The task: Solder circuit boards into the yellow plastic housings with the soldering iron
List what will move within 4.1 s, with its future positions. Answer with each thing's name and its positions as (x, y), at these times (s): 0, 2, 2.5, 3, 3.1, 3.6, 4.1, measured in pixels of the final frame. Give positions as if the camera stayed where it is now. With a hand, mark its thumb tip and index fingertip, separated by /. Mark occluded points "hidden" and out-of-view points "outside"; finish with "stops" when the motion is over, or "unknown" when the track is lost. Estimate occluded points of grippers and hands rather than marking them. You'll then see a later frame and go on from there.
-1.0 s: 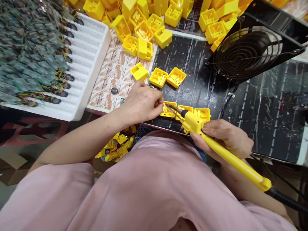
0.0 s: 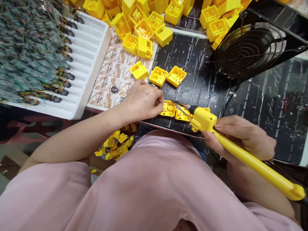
yellow soldering iron: (207, 123) hidden (204, 102) (204, 94) (200, 96) (207, 94) (205, 93)
yellow plastic housing: (168, 108) (168, 108) (171, 106) (149, 105) stops
yellow plastic housing: (202, 115) (202, 115) (194, 117) (178, 113) stops
left hand: (159, 102)/(158, 104) (160, 107)/(158, 109) (168, 113)/(178, 108) unknown

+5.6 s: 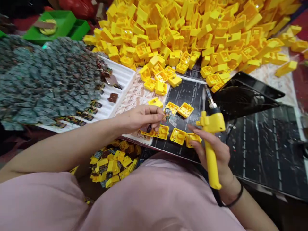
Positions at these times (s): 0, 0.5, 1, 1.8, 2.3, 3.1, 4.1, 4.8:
yellow soldering iron: (210, 126) (226, 147) (268, 146) (225, 141) (262, 160) (207, 155) (215, 158) (205, 161)
green circuit board with wires: (168, 116) (172, 131) (168, 121) (198, 138) hidden hidden hidden hidden
green circuit board with wires: hidden hidden (220, 134) (213, 130) (209, 128) stops
left hand: (171, 119)/(159, 121) (181, 133)/(171, 133) (175, 129)/(160, 125) (202, 141)/(189, 137) (169, 132)/(168, 133) (172, 129)/(169, 131) (172, 130)/(169, 132) (171, 133)/(166, 136)
right hand: (188, 139)/(190, 131) (195, 142)/(196, 142) (223, 139)/(229, 141) (192, 148)/(199, 151) (256, 188)/(278, 148) (200, 160)/(211, 166) (213, 166)/(221, 165) (201, 167)/(211, 175)

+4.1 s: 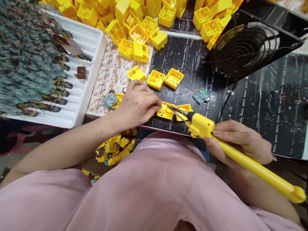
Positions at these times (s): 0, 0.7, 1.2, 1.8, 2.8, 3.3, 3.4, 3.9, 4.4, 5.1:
yellow soldering iron: (204, 128) (192, 133) (269, 114) (263, 67) (200, 96) (251, 117) (253, 119) (250, 117) (261, 121) (227, 131)
green circuit board with wires: (201, 96) (201, 96) (201, 96) (207, 97) hidden hidden (148, 95) (143, 97) hidden hidden
left hand: (158, 104)/(157, 108) (159, 108)/(155, 112) (157, 107)/(151, 112) (184, 101)/(180, 99) (157, 107)/(156, 112) (158, 97)/(161, 97) (155, 100)/(159, 98) (151, 87)/(153, 93) (154, 97)/(151, 101) (172, 104)/(169, 109)
right hand: (202, 138)/(209, 135) (189, 139)/(198, 147) (216, 136)/(246, 105) (216, 95)/(205, 87) (175, 120)/(180, 105) (242, 132)/(277, 104) (255, 127)/(277, 105) (260, 123)/(269, 105) (292, 126)/(283, 111) (219, 140)/(249, 129)

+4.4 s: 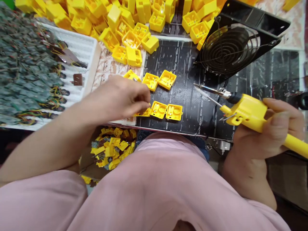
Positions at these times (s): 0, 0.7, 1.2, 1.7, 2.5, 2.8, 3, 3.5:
yellow soldering iron: (249, 114) (219, 127) (200, 128) (215, 125) (206, 132) (203, 134) (200, 134) hidden
left hand: (147, 98)/(145, 102) (167, 104)/(164, 109) (168, 103)/(164, 107) (169, 103)/(164, 108) (165, 108)/(162, 113) stops
right hand: (276, 116)/(267, 103) (213, 135)/(238, 123) (197, 135)/(206, 142) (210, 133)/(219, 133) unknown

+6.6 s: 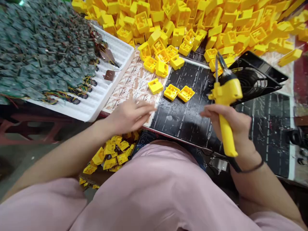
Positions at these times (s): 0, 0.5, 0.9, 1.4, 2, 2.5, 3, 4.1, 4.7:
yellow soldering iron: (218, 111) (208, 101) (202, 110) (188, 110) (196, 109) (201, 107) (203, 105) (198, 106) (198, 107)
yellow plastic housing: (171, 92) (171, 117) (175, 118) (175, 120) (180, 120) (181, 120) stops
yellow plastic housing: (186, 94) (194, 113) (190, 122) stops
yellow plastic housing: (155, 86) (155, 86) (155, 86) (164, 99) (166, 117) (166, 119) stops
yellow plastic housing: (162, 69) (162, 69) (162, 69) (162, 69) (162, 69) (167, 73) (128, 110) (164, 99) (147, 109)
left hand: (147, 115)/(155, 111) (162, 111)/(176, 116) (175, 124)/(177, 111) (163, 95)/(162, 96) (163, 122)/(168, 112) (168, 80)/(173, 71) (148, 110)/(158, 98) (163, 106)/(167, 94) (147, 113)/(143, 106)

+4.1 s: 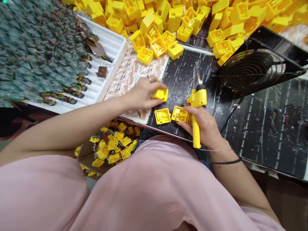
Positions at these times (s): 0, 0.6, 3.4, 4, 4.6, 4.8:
yellow soldering iron: (198, 100) (198, 101) (260, 116) (193, 120) (187, 119) (183, 120)
yellow plastic housing: (180, 115) (180, 115) (190, 116) hidden hidden hidden
yellow plastic housing: (191, 119) (190, 119) (204, 117) stops
yellow plastic housing: (161, 94) (143, 106) (161, 109) stops
left hand: (161, 101)/(164, 89) (144, 110)/(140, 103) (127, 70)/(126, 74) (150, 109)/(150, 113) (153, 105)/(151, 108) (153, 105)/(150, 108)
right hand: (178, 122)/(181, 108) (178, 122)/(181, 109) (296, 115)/(264, 104) (195, 130)/(203, 113) (182, 128)/(193, 129) (180, 128)/(188, 131)

